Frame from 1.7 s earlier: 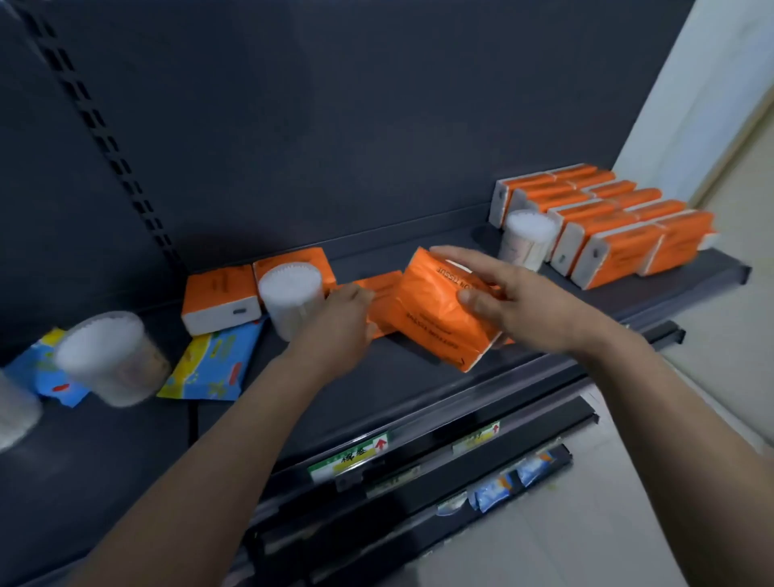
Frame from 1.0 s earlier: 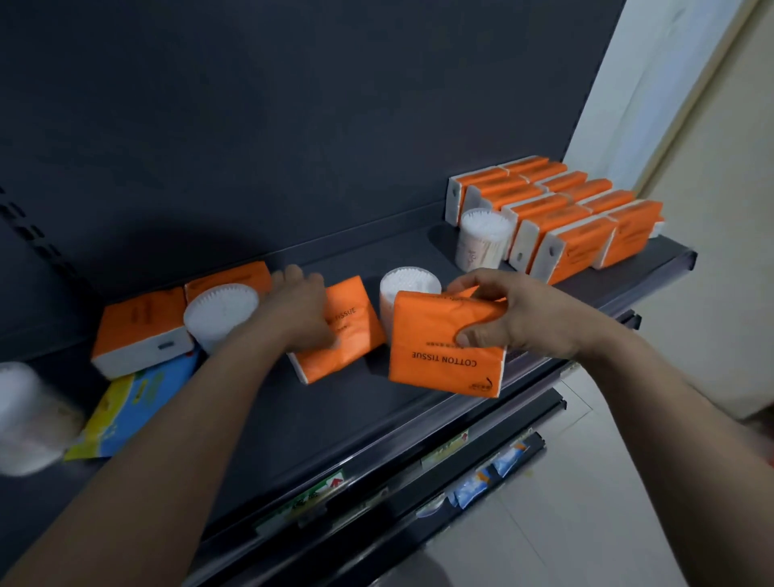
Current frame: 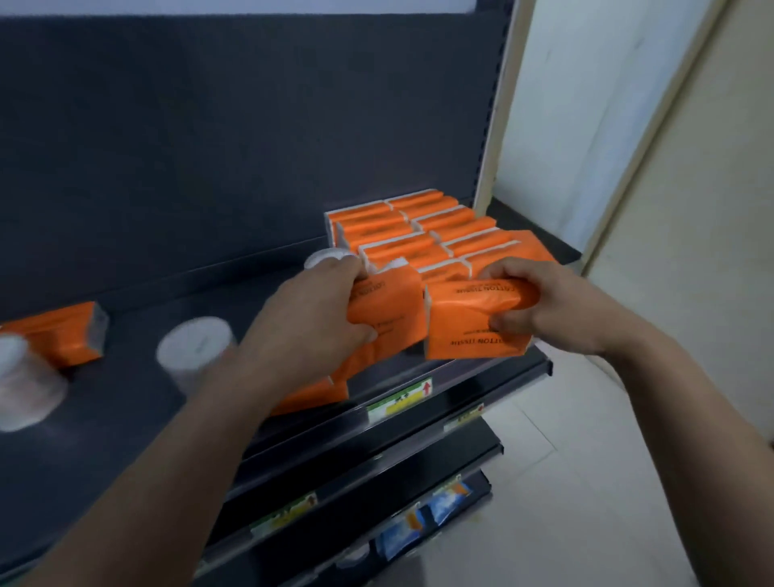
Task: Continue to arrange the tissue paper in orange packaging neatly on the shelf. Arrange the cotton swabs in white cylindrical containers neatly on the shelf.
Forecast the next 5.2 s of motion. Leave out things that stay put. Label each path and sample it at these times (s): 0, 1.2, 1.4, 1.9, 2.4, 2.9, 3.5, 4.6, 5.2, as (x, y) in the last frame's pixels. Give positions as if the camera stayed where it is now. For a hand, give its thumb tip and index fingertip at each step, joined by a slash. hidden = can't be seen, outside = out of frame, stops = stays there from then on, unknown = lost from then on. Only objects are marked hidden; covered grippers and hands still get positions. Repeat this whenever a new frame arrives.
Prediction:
orange tissue pack: (476, 320) (504, 293) (504, 292) (508, 291) (514, 292) (525, 282) (525, 282) hidden hidden
orange tissue pack: (385, 317) (421, 319) (425, 321) (426, 320) (433, 317) (447, 325) stops
cotton swab container: (197, 353) (197, 353) (197, 353) (197, 353) (197, 353) (197, 353) (214, 355) outside outside
cotton swab container: (327, 259) (327, 259) (327, 259) (327, 259) (327, 259) (327, 259) (336, 280) (154, 299) (5, 374)
left hand: (381, 325)/(373, 279) (453, 311)/(441, 277) (456, 308)/(446, 278) (455, 301)/(447, 273) (450, 309)/(435, 273) (248, 334)/(233, 302) (249, 341)/(175, 296) (37, 397)/outside outside
right hand: (485, 322)/(473, 282) (523, 276)/(507, 246) (522, 273)/(505, 244) (528, 268)/(511, 247) (497, 264)/(482, 245) (356, 281)/(344, 251) (330, 288)/(320, 228) (142, 327)/(122, 248) outside

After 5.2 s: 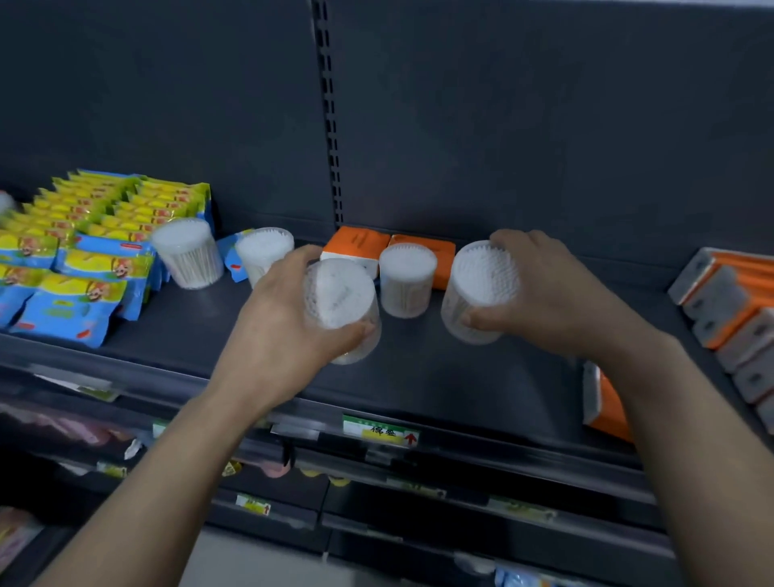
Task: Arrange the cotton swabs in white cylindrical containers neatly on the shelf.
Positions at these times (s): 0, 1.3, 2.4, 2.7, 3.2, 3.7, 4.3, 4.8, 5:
cotton swab container: (342, 310) (315, 318) (379, 349) (376, 349) (372, 342) stops
cotton swab container: (479, 292) (414, 326) (450, 354) stops
cotton swab container: (264, 253) (264, 253) (264, 253) (264, 253) (264, 253) (274, 263) (293, 271) (294, 263) (296, 250)
cotton swab container: (189, 253) (189, 253) (189, 253) (189, 253) (189, 253) (189, 253) (196, 250) (187, 236) (185, 220)
left hand: (374, 326)/(340, 253) (324, 333)/(323, 251) (394, 362)/(391, 294) (396, 361)/(384, 279) (233, 279)/(238, 249) (127, 250)/(133, 219) (191, 259)/(194, 204) (178, 244)/(187, 190) (170, 233)/(181, 169)
right hand: (462, 310)/(483, 229) (377, 337)/(426, 273) (421, 371)/(459, 294) (414, 370)/(454, 288) (309, 261)/(330, 222) (208, 248)/(229, 201) (221, 266)/(255, 207) (218, 248)/(259, 191) (212, 233)/(252, 170)

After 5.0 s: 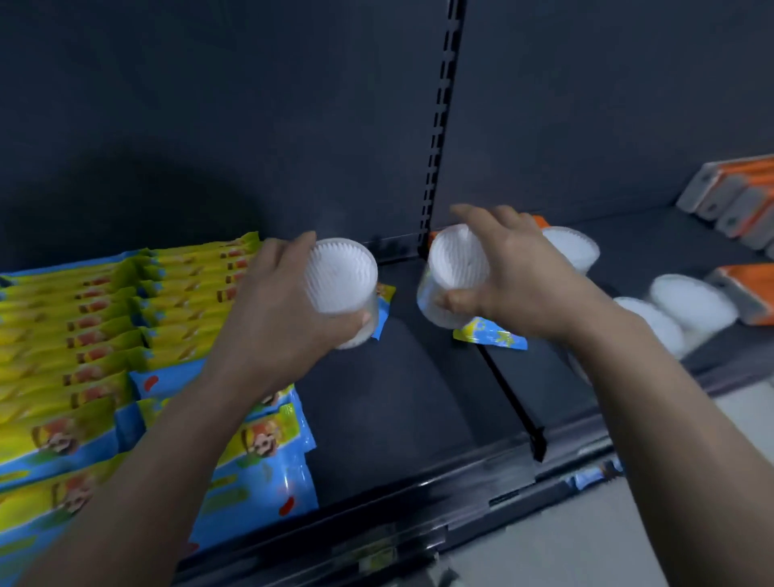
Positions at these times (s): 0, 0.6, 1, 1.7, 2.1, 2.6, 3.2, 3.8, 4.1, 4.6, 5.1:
cotton swab container: (571, 249) (571, 249) (571, 249) (571, 249) (571, 249) (571, 249) (571, 249) (571, 249) (571, 249) (583, 267) (599, 283)
cotton swab container: (453, 276) (672, 215) (714, 204) (618, 246) (606, 260) (603, 265) (619, 267) (622, 262) (630, 267) stops
cotton swab container: (342, 289) (604, 225) (684, 213) (606, 202) (613, 235) (629, 253) (586, 281) (600, 246) (594, 251) (586, 256) (584, 242)
left hand: (368, 314)/(319, 223) (633, 271)/(579, 155) (713, 244)/(653, 151) (635, 229)/(574, 155) (647, 253)/(570, 189) (621, 278)/(637, 223) (608, 303)/(549, 234) (604, 266)/(558, 196) (597, 270)/(550, 201) (589, 274)/(538, 209) (579, 263)/(534, 194)
right hand: (437, 293)/(448, 197) (683, 239)/(725, 126) (747, 225)/(769, 128) (640, 248)/(632, 180) (636, 271)/(605, 211) (630, 274)/(598, 224) (634, 272)/(622, 224) (638, 265)/(616, 216) (627, 253)/(600, 202) (599, 274)/(558, 216) (600, 240)/(577, 221)

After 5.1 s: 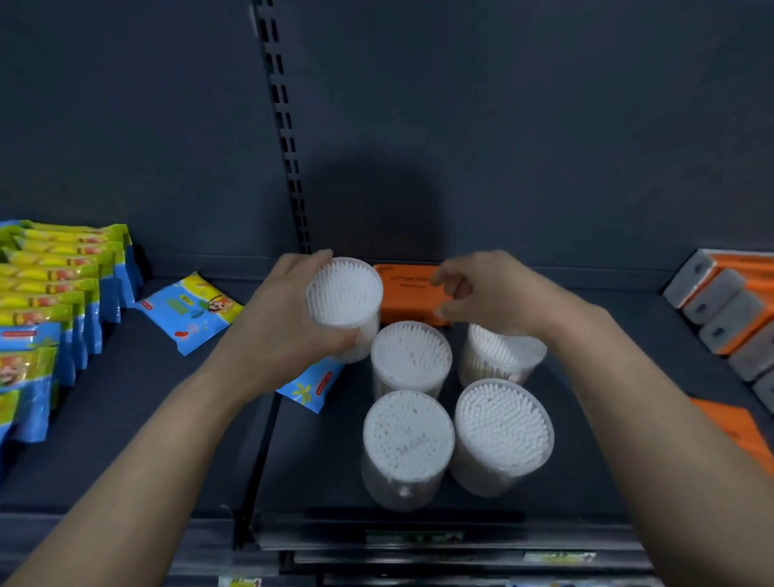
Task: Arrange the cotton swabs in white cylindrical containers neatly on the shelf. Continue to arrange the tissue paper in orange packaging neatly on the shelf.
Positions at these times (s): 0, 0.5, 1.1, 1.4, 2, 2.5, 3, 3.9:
cotton swab container: (345, 305) (403, 276) (484, 272) (514, 277) (505, 286) stops
orange tissue pack: (347, 276) (347, 276) (347, 276) (347, 276) (347, 276) (341, 286) (337, 297) (310, 225)
orange tissue pack: (410, 294) (410, 294) (410, 294) (410, 294) (410, 294) (409, 283) (406, 289) (430, 214)
left hand: (362, 329)/(335, 239) (412, 301)/(402, 223) (486, 297)/(488, 223) (513, 298)/(516, 234) (396, 270)/(403, 233) (344, 295)/(334, 255) (347, 310)/(329, 265) (321, 218)/(296, 176)
right hand: (432, 309)/(425, 282) (478, 278)/(484, 254) (525, 284)/(522, 244) (548, 284)/(545, 245) (462, 263)/(458, 220) (418, 311)/(410, 258) (419, 324)/(412, 267) (460, 231)/(457, 176)

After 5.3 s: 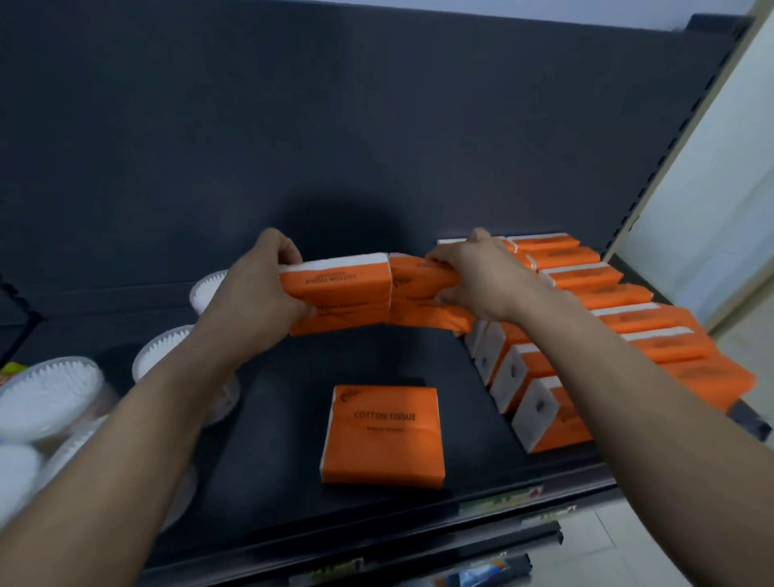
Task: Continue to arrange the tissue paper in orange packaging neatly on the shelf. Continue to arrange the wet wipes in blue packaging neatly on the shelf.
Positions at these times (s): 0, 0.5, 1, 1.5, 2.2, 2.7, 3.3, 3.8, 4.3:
orange tissue pack: (337, 292) (346, 278) (396, 294) (419, 282) (417, 290) (417, 290) hidden hidden hidden
orange tissue pack: (427, 294) (402, 271) (403, 269) (406, 251) (406, 251) (406, 251) hidden hidden hidden
blue and yellow wet wipes pack: (11, 372) (11, 372) (11, 372) (11, 372) (11, 372) (11, 372) (11, 372) (11, 372) outside
left hand: (313, 306)/(300, 265) (308, 306)/(292, 267) (365, 314)/(359, 280) (400, 292)/(385, 255) (344, 340)/(342, 310) (220, 477)/(209, 440) outside outside outside
right hand: (431, 294)/(422, 258) (401, 270)/(385, 240) (419, 268)/(396, 238) (458, 249)/(444, 233) (402, 330)/(390, 302) (302, 397)/(277, 358) outside outside outside

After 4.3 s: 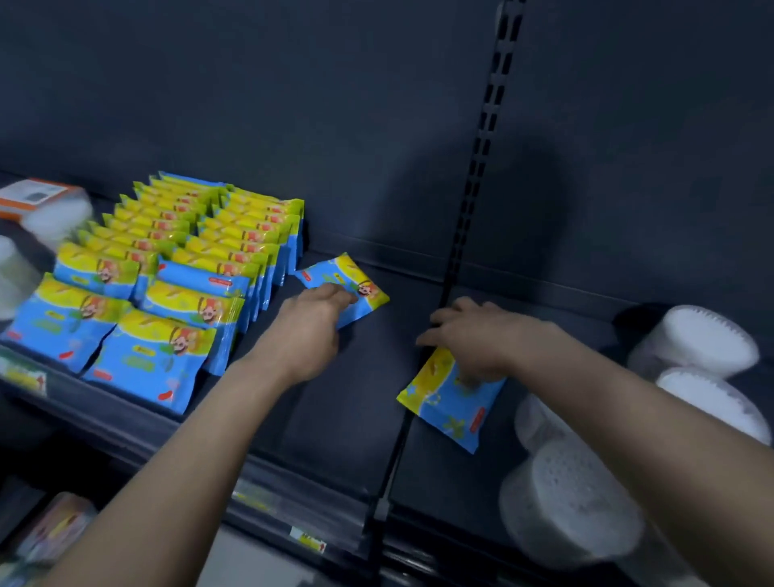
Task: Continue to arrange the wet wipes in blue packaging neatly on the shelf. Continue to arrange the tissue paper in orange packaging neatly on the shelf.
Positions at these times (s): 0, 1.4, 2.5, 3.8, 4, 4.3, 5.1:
blue and yellow wet wipes pack: (452, 397) (414, 267) (345, 263) (277, 268) (277, 268) (277, 268) hidden
blue and yellow wet wipes pack: (345, 287) (359, 271) (385, 250) (419, 240) (419, 240) (419, 240) hidden
left hand: (326, 325)/(354, 292) (324, 249)/(343, 234) (324, 220)/(325, 213) (188, 205)/(205, 195) (96, 200)/(121, 195) outside outside
right hand: (461, 376)/(411, 335) (421, 262)/(426, 238) (350, 257)/(350, 239) (267, 202)/(280, 177) (187, 196)/(200, 166) (22, 188)/(38, 154) outside

